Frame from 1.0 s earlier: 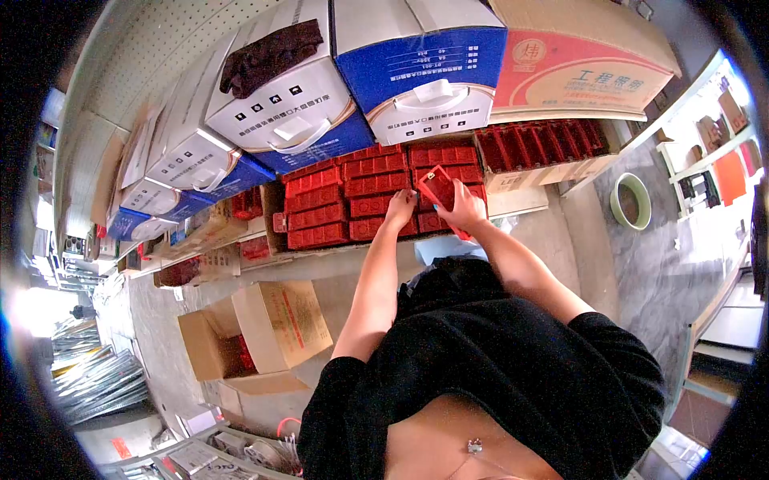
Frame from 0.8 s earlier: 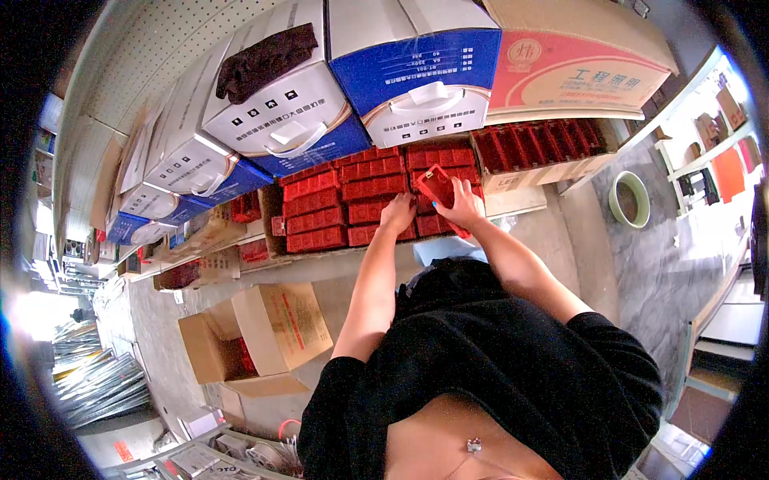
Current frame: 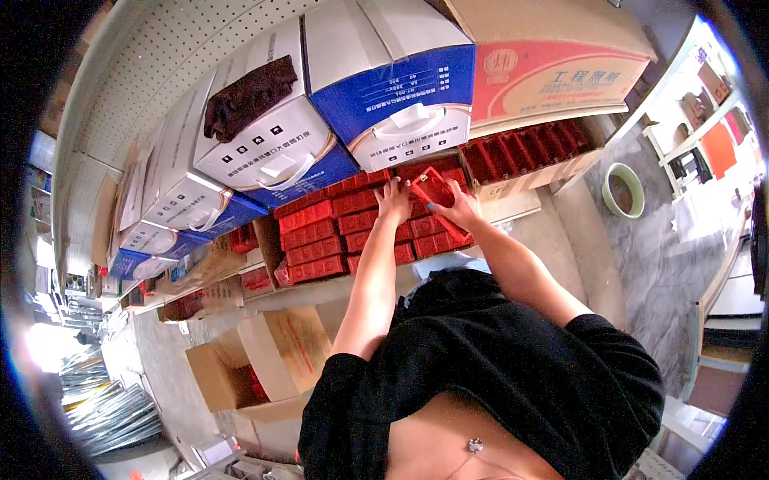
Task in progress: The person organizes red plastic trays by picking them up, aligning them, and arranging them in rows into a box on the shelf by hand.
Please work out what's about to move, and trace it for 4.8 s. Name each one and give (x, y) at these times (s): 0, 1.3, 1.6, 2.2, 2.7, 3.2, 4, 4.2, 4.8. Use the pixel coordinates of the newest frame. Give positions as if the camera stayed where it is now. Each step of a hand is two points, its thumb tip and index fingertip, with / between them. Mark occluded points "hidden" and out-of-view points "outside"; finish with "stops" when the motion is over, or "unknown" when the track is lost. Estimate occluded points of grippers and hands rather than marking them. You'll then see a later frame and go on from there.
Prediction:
red plastic tray: (435, 191) (421, 178) (418, 175) (416, 173) (423, 169) (424, 166) hidden hidden hidden
shallow cardboard box with rows of red trays: (370, 229) (370, 229) (370, 229) (370, 229) (370, 229) (370, 229) (364, 219) (361, 214) (354, 208)
left hand: (409, 203)/(405, 180) (399, 197)/(386, 177) (405, 194)/(386, 174) (393, 177)/(385, 171) (400, 179)/(395, 171) (414, 236)/(406, 202) (365, 248)/(356, 216) (368, 240)/(356, 209) (363, 226)/(322, 225)
right hand: (432, 208)/(448, 180) (439, 191)/(432, 168) (434, 177)/(423, 161) (444, 187)/(437, 159) (442, 190)/(450, 162) (425, 251)/(415, 215) (432, 218)/(410, 198) (431, 210)/(409, 189) (419, 246)/(423, 245)

